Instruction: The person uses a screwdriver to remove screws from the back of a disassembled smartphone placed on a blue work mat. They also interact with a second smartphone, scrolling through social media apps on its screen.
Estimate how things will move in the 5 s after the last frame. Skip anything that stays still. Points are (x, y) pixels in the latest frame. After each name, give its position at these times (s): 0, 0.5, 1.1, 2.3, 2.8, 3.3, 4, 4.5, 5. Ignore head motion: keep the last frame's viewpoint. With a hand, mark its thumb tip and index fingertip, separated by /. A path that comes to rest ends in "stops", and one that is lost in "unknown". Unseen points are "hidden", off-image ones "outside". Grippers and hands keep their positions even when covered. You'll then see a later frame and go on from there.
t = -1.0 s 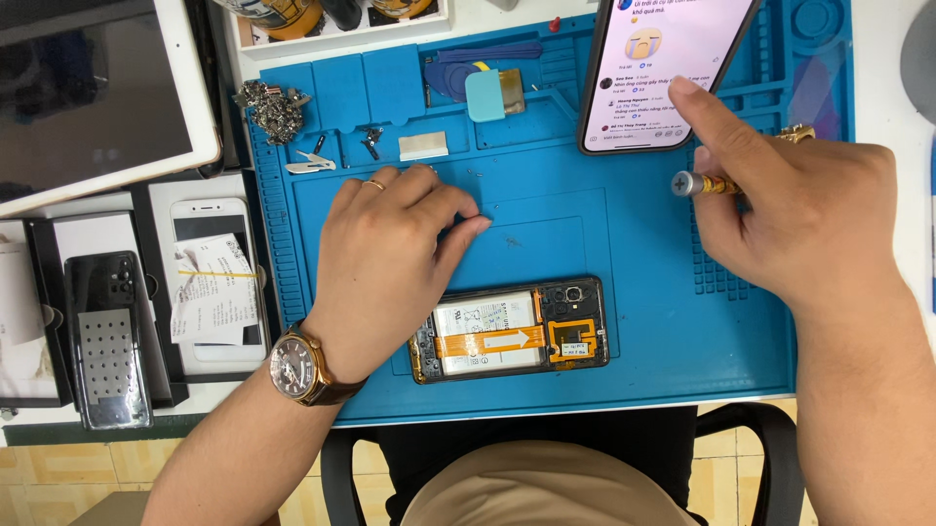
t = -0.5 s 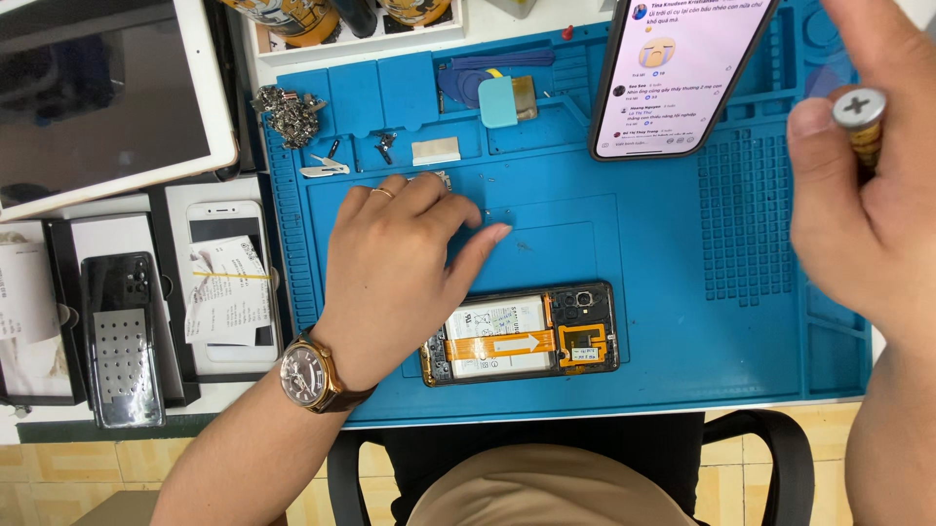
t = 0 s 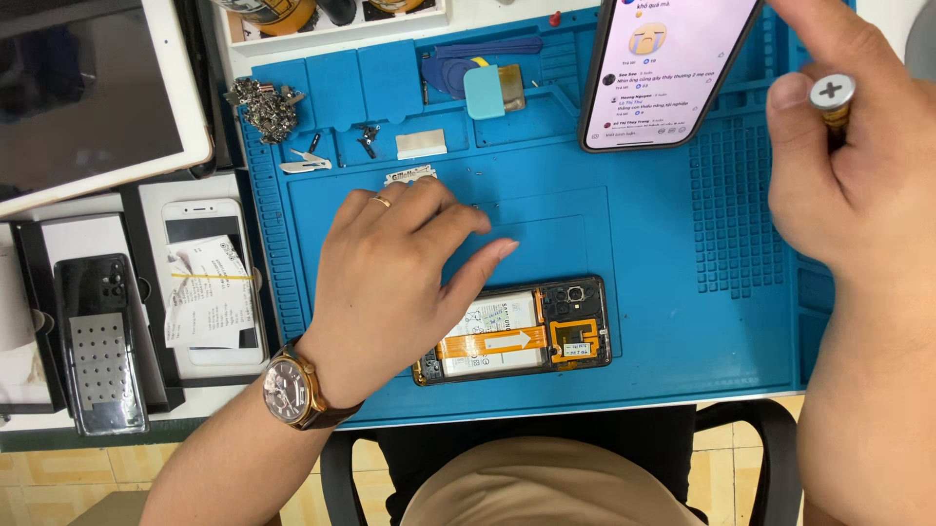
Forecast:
yellow precision screwdriver with silver cap: (835, 110) (800, 116) (788, 134) (798, 110) (687, 195) (717, 189) (697, 206) (679, 227) (662, 234)
left hand: (510, 246)/(480, 234) (537, 290)/(498, 281) stops
right hand: (774, 81)/outside (765, 85)/outside (745, 98)/outside (726, 82)/outside (693, 166)/(624, 125) (751, 161)/(659, 91) (698, 162)/(641, 128) (699, 190)/(618, 140) (681, 206)/(602, 139)

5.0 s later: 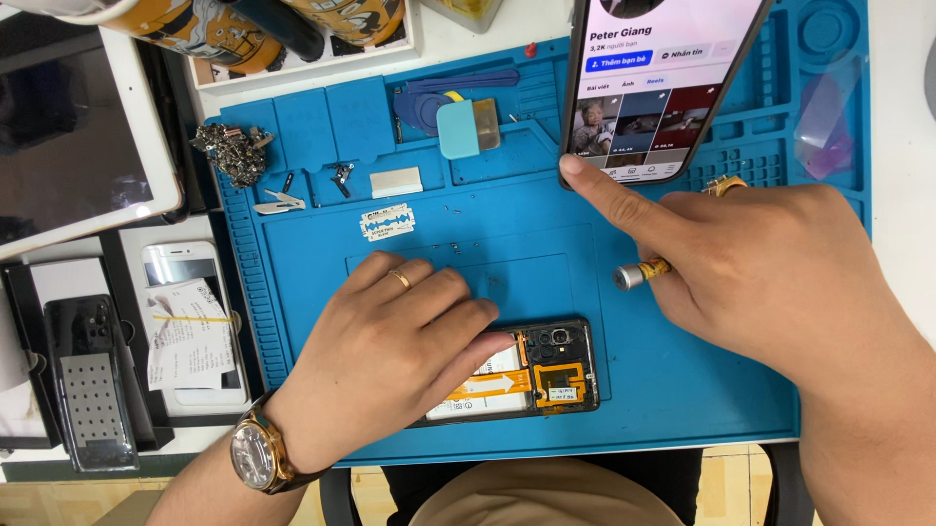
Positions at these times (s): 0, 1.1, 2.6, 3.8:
yellow precision screwdriver with silver cap: (648, 270) (707, 227) (685, 386) (901, 259)
left hand: (514, 341)/(469, 330) (510, 350)/(475, 334) (468, 334)/(443, 303) (525, 407)/(486, 306)
right hand: (670, 238)/(582, 171) (698, 161)/(680, 81) (657, 305)/(601, 270) (807, 235)/(847, 127)

